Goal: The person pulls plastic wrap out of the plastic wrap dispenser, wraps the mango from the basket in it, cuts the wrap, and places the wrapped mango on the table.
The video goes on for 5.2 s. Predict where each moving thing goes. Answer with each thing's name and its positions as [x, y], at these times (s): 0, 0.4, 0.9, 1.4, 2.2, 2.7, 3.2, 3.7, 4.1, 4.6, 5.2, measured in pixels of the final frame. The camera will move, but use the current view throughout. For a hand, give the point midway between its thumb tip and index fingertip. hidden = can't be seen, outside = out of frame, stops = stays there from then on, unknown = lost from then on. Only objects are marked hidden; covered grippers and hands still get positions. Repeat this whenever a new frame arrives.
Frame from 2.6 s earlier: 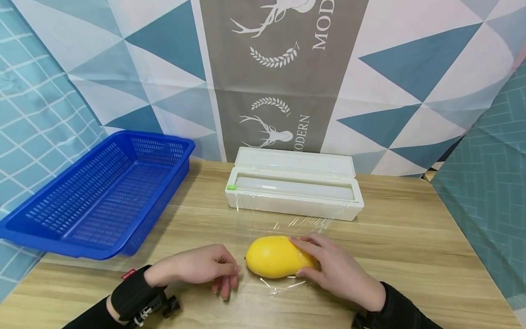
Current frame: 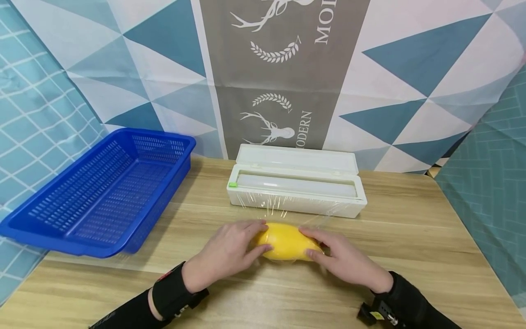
yellow mango: [287, 242] [288, 240] [287, 241] [287, 239] [290, 231] [290, 225] [291, 220] [293, 221] [292, 221] [292, 224] [295, 226]
clear plastic wrap sheet: [287, 228] [288, 228] [288, 229] [288, 228] [291, 224] [291, 220] [291, 218] [293, 219] [292, 220] [292, 221] [295, 223]
left hand: [266, 240] [265, 234] [262, 230] [262, 229] [270, 232] [270, 220] [270, 212] [270, 215] [266, 217] [262, 217] [281, 227]
right hand: [297, 242] [299, 238] [305, 237] [304, 238] [304, 235] [306, 227] [308, 219] [309, 216] [309, 217] [309, 221] [312, 223]

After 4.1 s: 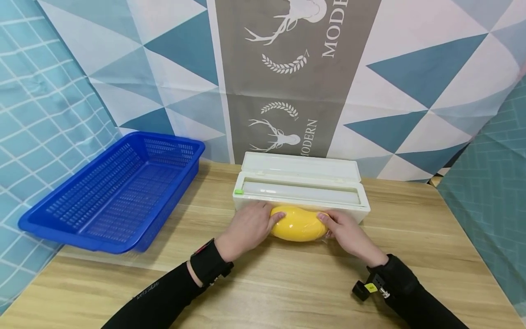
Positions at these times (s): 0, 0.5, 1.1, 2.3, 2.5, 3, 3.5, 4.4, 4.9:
left hand: [272, 219] [268, 219] [287, 229] [281, 228] stops
right hand: [314, 220] [314, 224] [317, 226] [303, 232] stops

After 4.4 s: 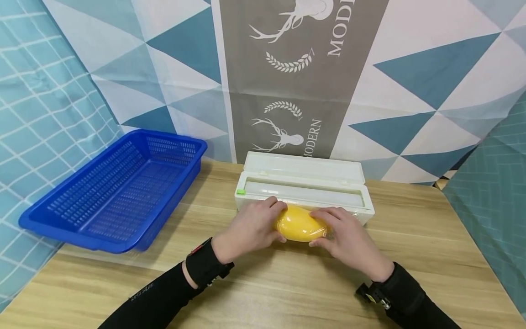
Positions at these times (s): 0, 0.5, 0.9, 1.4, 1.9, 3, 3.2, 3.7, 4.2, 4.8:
left hand: [281, 227] [281, 228] [281, 229] [279, 222] [279, 216] [295, 229] [295, 228] [294, 222] [291, 224] [287, 226]
right hand: [307, 233] [306, 231] [305, 231] [306, 225] [309, 221] [315, 218] [317, 214] [332, 206] [310, 229] [309, 229]

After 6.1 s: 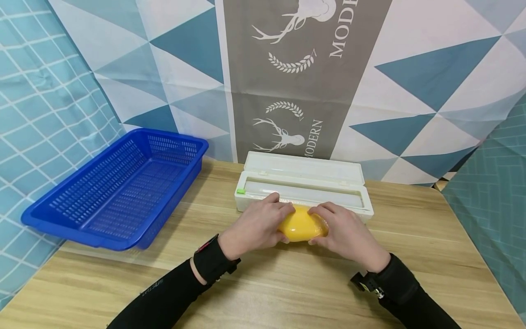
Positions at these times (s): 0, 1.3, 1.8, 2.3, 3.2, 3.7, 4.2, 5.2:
left hand: [286, 230] [289, 231] [290, 230] [290, 229] [283, 219] [262, 191] [256, 193] [253, 195]
right hand: [306, 231] [307, 232] [307, 232] [307, 232] [306, 235] [307, 235] [307, 235] [295, 208]

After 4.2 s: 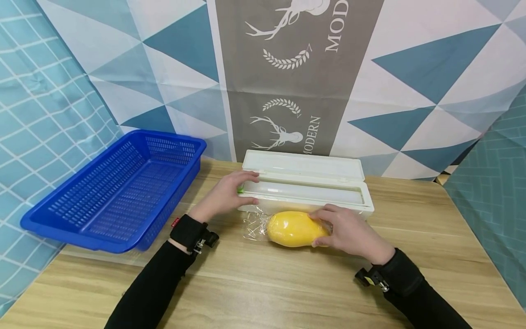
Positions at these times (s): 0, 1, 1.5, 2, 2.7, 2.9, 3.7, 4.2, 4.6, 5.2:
right hand: [307, 233] [294, 207] [247, 192] [231, 196] [230, 192] [231, 192] [234, 192] stops

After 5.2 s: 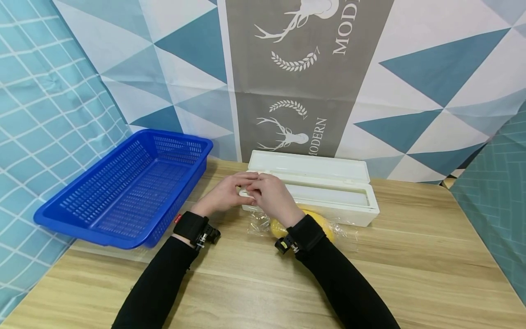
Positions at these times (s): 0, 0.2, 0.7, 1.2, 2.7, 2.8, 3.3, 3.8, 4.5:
right hand: [243, 192] [244, 192] [246, 192] [248, 192] [255, 194] [255, 194] [257, 195] stops

